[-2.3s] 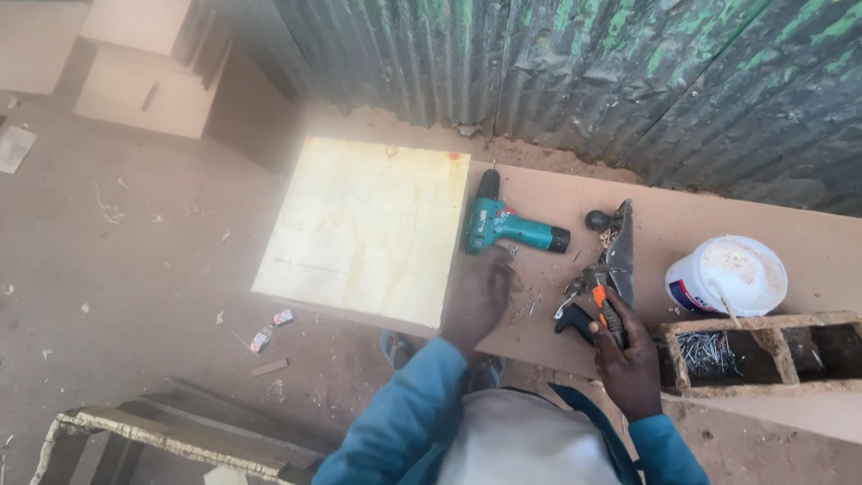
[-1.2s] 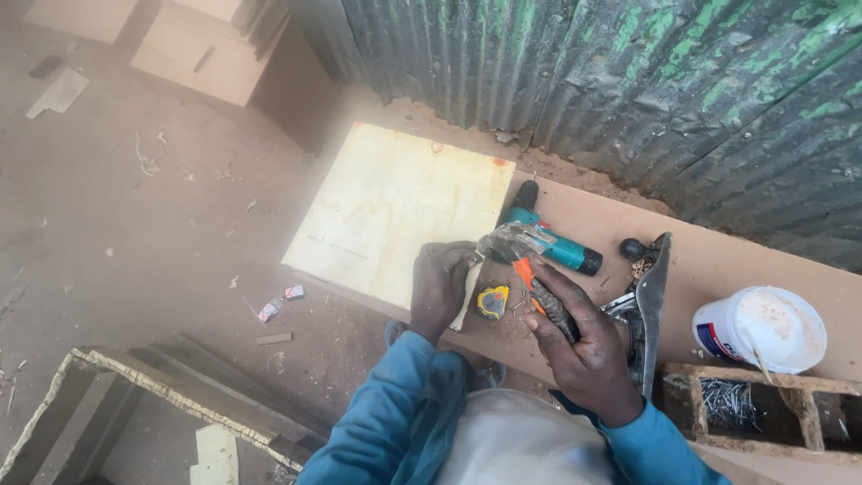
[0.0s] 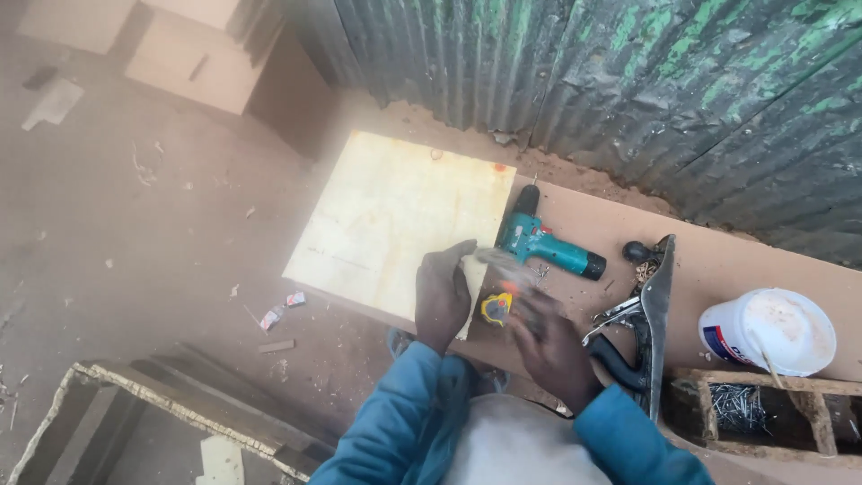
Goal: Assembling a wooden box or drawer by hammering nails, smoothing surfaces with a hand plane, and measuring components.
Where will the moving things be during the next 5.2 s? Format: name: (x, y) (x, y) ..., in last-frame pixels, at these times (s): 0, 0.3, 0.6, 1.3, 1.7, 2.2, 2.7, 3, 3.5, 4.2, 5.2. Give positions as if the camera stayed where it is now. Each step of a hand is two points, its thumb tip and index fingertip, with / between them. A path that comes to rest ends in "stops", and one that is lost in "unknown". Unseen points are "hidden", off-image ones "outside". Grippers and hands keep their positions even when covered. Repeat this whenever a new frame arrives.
claw hammer with orange and black handle: (512, 288) (503, 287) (539, 296) (723, 378) (713, 363) (677, 354) (592, 303) (512, 297) (419, 286) (454, 297) (499, 129)
left hand: (454, 266)/(473, 245) (453, 267)/(473, 249) (458, 265)/(473, 247) (547, 314)/(545, 319) (549, 332)/(548, 327) (543, 346)/(561, 333) (439, 269)/(449, 267) (295, 228)/(305, 220) (308, 202)/(323, 202) (475, 164)/(485, 170) (474, 160)/(481, 164)
right hand: (494, 309)/(501, 281) (497, 316)/(497, 275) (535, 324)/(540, 283) (703, 401)/(735, 371) (696, 390)/(725, 358) (666, 382)/(684, 345) (584, 330)/(602, 287) (501, 321)/(522, 284) (404, 314)/(428, 281) (449, 324)/(464, 290) (487, 159)/(501, 115)

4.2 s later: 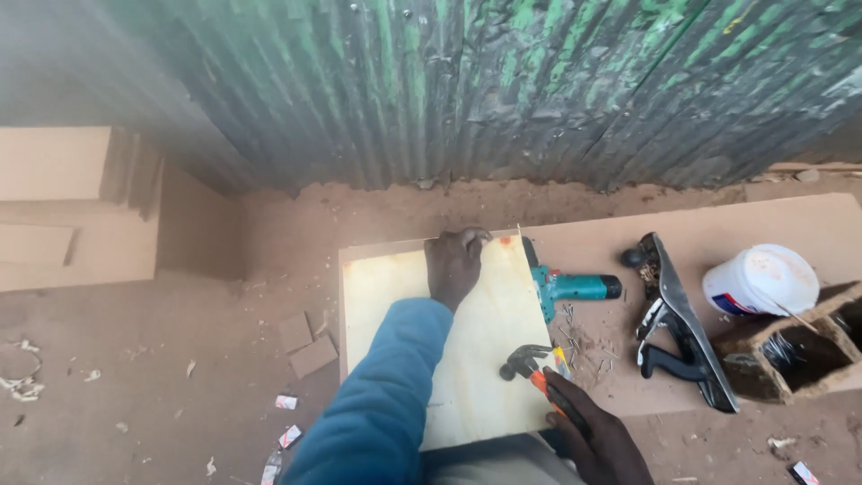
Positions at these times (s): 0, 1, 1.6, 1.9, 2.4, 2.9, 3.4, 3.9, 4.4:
claw hammer with orange and black handle: (541, 383) (542, 222) (541, 224) (538, 244) (508, 245) (510, 243) (511, 248) (543, 286) (546, 321)
left hand: (478, 239)/(489, 241) (478, 237)/(483, 237) (480, 242)/(478, 227) (472, 239)/(479, 233) (471, 240)/(478, 232) (477, 236)/(480, 240) (483, 231)/(485, 229) (468, 229)/(469, 228) (472, 236)/(481, 239)
right hand: (555, 414)/(545, 371) (540, 253)/(542, 211) (545, 254)/(545, 215) (544, 249)/(535, 232) (500, 212)/(516, 229) (502, 228)/(502, 227) (513, 248)/(524, 248) (556, 274)/(552, 267) (547, 335)/(566, 344)

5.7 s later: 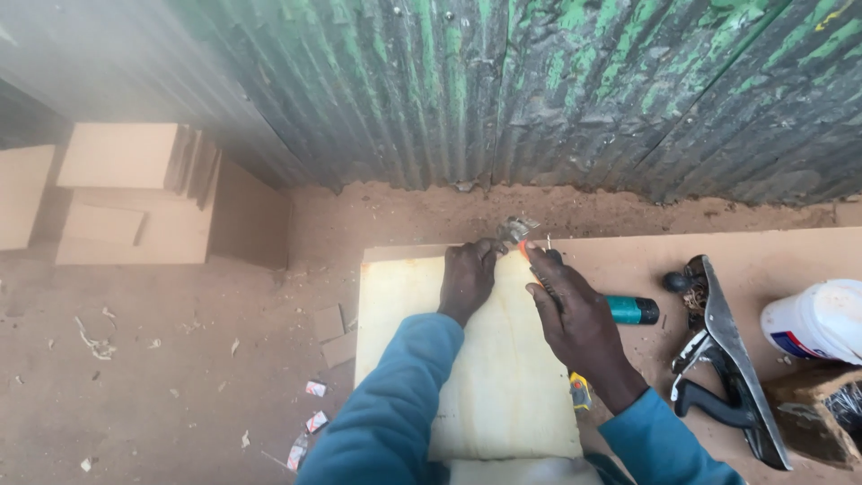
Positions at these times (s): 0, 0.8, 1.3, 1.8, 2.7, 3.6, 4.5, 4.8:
claw hammer with orange and black handle: (525, 252) (521, 255) (521, 252) (521, 251) (512, 343) (515, 354) stops
left hand: (495, 248)/(501, 252) (490, 248)/(500, 242) (485, 243)/(493, 235) (485, 246)/(492, 240) (476, 253)/(495, 240) (479, 240)/(486, 225) (454, 246)/(455, 234) (505, 334)/(504, 322)
right hand: (529, 288)/(525, 248) (528, 287)/(524, 254) (528, 288)/(532, 252) (525, 285)/(516, 249) (508, 376)/(513, 324) (635, 389)/(630, 382) (616, 367)/(625, 366) (591, 360)/(578, 353)

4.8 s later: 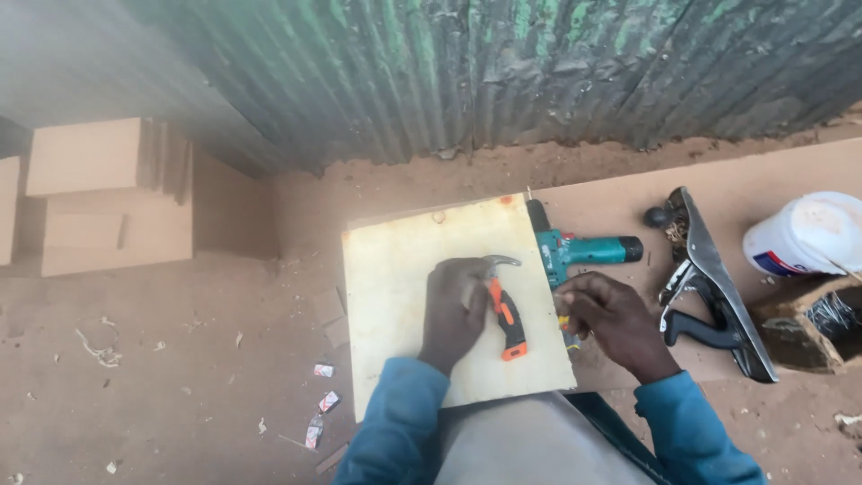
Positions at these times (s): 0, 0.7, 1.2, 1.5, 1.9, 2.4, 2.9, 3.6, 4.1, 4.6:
claw hammer with orange and black handle: (501, 302) (495, 299) (504, 282) (476, 208) (445, 208) (437, 199) (439, 213) (439, 215) (441, 214) (485, 268)
left hand: (486, 282)/(484, 271) (407, 216)/(417, 213) (419, 213)/(436, 213) (421, 212)/(435, 214) (421, 212)/(432, 210) (422, 212)/(428, 215) (442, 220)/(425, 207) (445, 223)/(428, 205) (441, 227)/(428, 204) (419, 216)/(432, 193)
right hand: (573, 297)/(561, 293) (488, 329)/(513, 310) (504, 296)/(501, 292) (478, 244)/(479, 194) (452, 237)/(444, 200) (452, 234)/(441, 198) (451, 238)/(440, 208) (459, 244)/(446, 221) (463, 244)/(444, 216) (470, 295)/(481, 273)

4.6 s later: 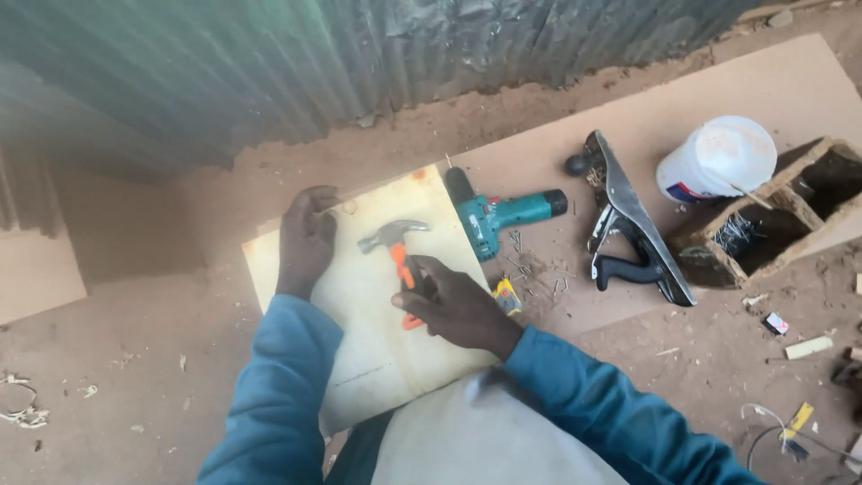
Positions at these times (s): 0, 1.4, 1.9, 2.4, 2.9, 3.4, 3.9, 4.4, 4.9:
claw hammer with orange and black handle: (401, 264) (382, 255) (388, 275) (383, 263) (263, 240) (258, 244) (263, 234) (245, 242) (259, 238)
left hand: (326, 213)/(334, 185) (429, 280)/(426, 247) (263, 238)/(268, 229) (267, 240)/(282, 230) (259, 242)/(272, 232) (267, 239)/(277, 231) (270, 242)/(283, 237) (297, 236)/(267, 219) (295, 239)/(266, 221)
right hand: (392, 296)/(404, 265) (436, 261)/(437, 267) (378, 312)/(408, 290) (382, 277)/(379, 248) (289, 268)/(254, 228) (282, 267)/(247, 230) (290, 261)/(262, 228) (269, 263)/(236, 233) (284, 257)/(254, 227)

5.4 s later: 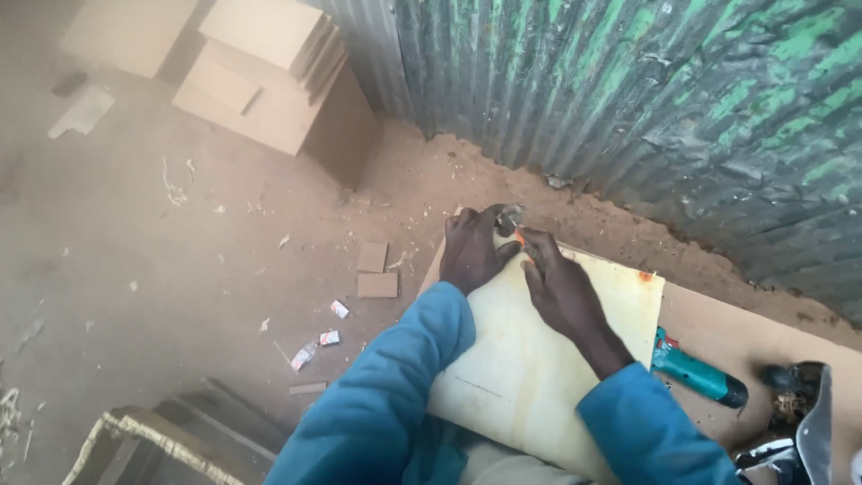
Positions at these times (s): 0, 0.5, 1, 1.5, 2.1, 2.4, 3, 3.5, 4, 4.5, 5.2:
claw hammer with orange and black handle: (520, 238) (528, 239) (574, 255) (725, 428) (679, 429) (679, 429) (679, 429) (679, 429) (679, 429) (682, 422) (684, 438)
wooden box with pale plywood panel: (541, 357) (541, 357) (541, 357) (541, 357) (536, 349) (525, 338) stops
left hand: (519, 247)/(506, 211) (515, 245)/(501, 207) (501, 246)/(498, 204) (478, 229)/(493, 216) (441, 277)/(451, 262) (414, 333)/(426, 305) (402, 365)/(417, 339) (402, 373)/(422, 369) (398, 464)/(403, 452) (426, 469)/(431, 457) (421, 475)/(431, 455)
right hand: (523, 265)/(518, 231) (529, 262)/(528, 237) (561, 280)/(577, 248) (697, 441)/(729, 424) (641, 482)/(644, 462) (612, 469)/(626, 455) outside outside outside (660, 454)/(654, 451) (685, 448)/outside

